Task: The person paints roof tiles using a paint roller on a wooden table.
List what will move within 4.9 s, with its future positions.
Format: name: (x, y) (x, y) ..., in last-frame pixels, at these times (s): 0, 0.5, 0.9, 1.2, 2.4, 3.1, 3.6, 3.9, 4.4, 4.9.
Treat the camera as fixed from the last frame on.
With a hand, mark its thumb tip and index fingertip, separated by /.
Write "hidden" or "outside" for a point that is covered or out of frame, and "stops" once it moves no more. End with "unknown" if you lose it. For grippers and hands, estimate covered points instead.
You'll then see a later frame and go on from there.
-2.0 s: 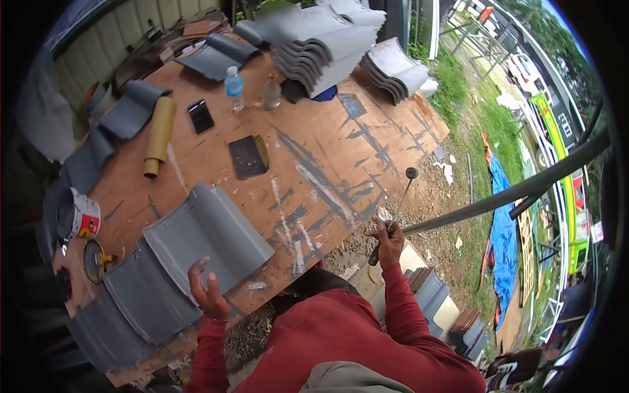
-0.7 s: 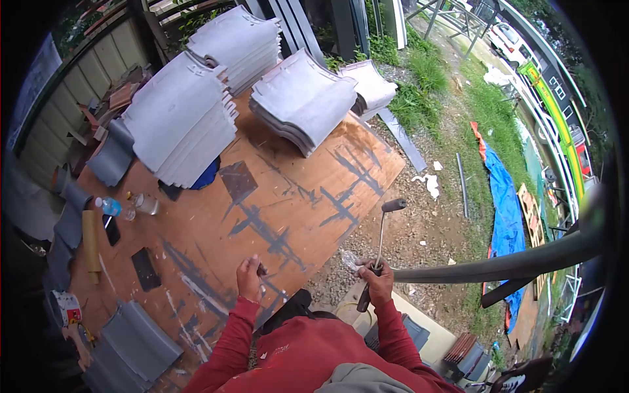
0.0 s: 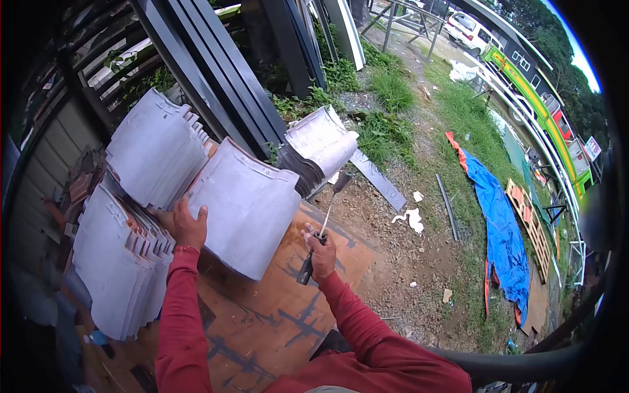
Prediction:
small paint roller with black handle: (324, 226) (303, 203) (314, 202) (346, 217) (267, 380) outside outside outside outside outside
pale curved roof tile: (243, 204) (244, 205) (250, 201) (265, 247) (227, 369) (206, 370) stops
left hand: (201, 207)/(186, 193) (204, 181)/(196, 178) (203, 184)/(193, 183) (217, 267)/(204, 277) outside/(192, 391) outside outside stops
right hand: (307, 236)/(311, 234) (288, 212)/(291, 212) (298, 212)/(303, 212) (325, 235)/(332, 235) outside outside outside outside outside outside

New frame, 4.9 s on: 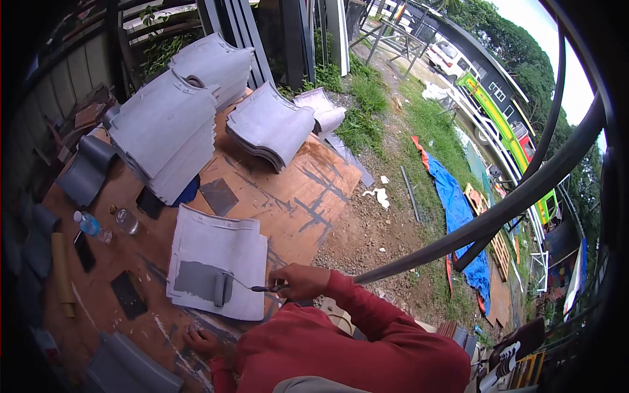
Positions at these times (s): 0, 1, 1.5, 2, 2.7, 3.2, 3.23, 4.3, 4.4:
small paint roller with black handle: (246, 286) (240, 283) (248, 243) (249, 245) (247, 236) (264, 233) (262, 238) (247, 264) (247, 264)
right hand: (279, 297)/(271, 285) (272, 286)/(257, 280) (276, 255)/(267, 248) (275, 256)/(269, 250) (275, 242)/(267, 238) (280, 258)/(276, 246) (279, 261)/(275, 250) (278, 286)/(269, 273) (278, 287)/(269, 272)

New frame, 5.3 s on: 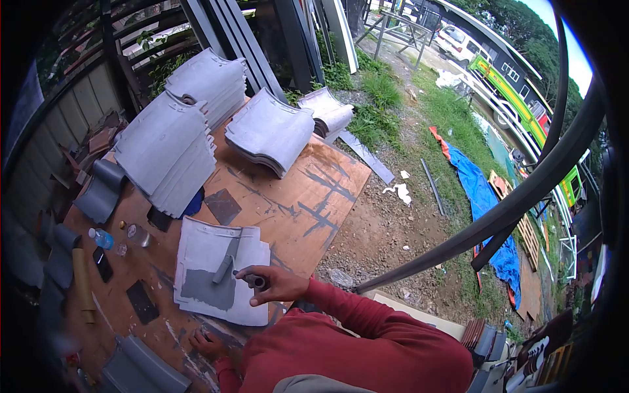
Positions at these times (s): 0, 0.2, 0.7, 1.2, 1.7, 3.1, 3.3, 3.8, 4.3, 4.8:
right hand: (251, 302)/(240, 279) (236, 299)/(236, 288) (244, 295)/(239, 286) stops

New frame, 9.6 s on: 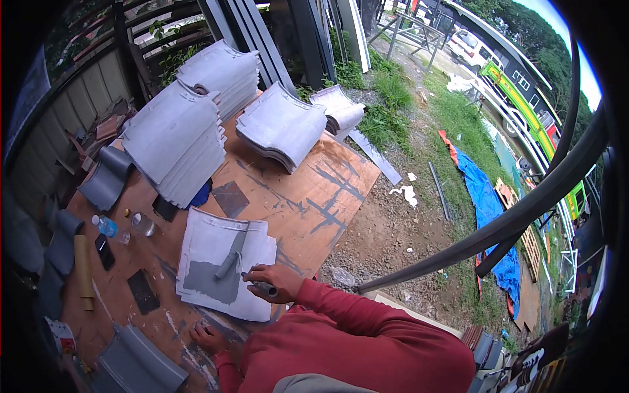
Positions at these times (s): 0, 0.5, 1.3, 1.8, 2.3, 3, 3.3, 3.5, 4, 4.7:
left hand: (206, 326)/(197, 322) (206, 326)/(198, 321) (212, 363)/(216, 359) (211, 325)/(213, 326) (230, 335)/(225, 334) (203, 338)/(198, 305) (229, 338)/(217, 326) (236, 340)/(231, 334) stops

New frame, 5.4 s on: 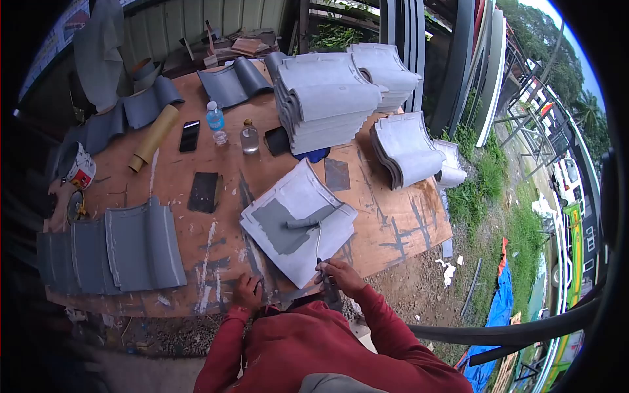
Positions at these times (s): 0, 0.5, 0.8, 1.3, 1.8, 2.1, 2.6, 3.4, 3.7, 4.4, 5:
small paint roller with black handle: (318, 246) (334, 243) (327, 240) (328, 240) (317, 247) (315, 256) (317, 250) (316, 251) (315, 253) (294, 250) (272, 240)
left hand: (259, 285)/(258, 278) (258, 286)/(258, 278) (257, 286)/(256, 278) (258, 287)/(256, 278) (275, 289)/(283, 281) (285, 286)/(295, 270) (269, 282)/(283, 272) (262, 287)/(268, 280) (245, 279)/(249, 269) (238, 280)/(240, 270) (241, 282)/(243, 270)
right hand: (323, 269)/(317, 268) (346, 264)/(336, 250) (336, 265)/(328, 251) (338, 263)/(330, 255) (315, 273)/(316, 262) (313, 282)/(316, 274) (321, 279)/(318, 275) (324, 283)/(321, 276) (322, 287)/(320, 279) (314, 276)/(307, 266) (290, 265)/(283, 255)

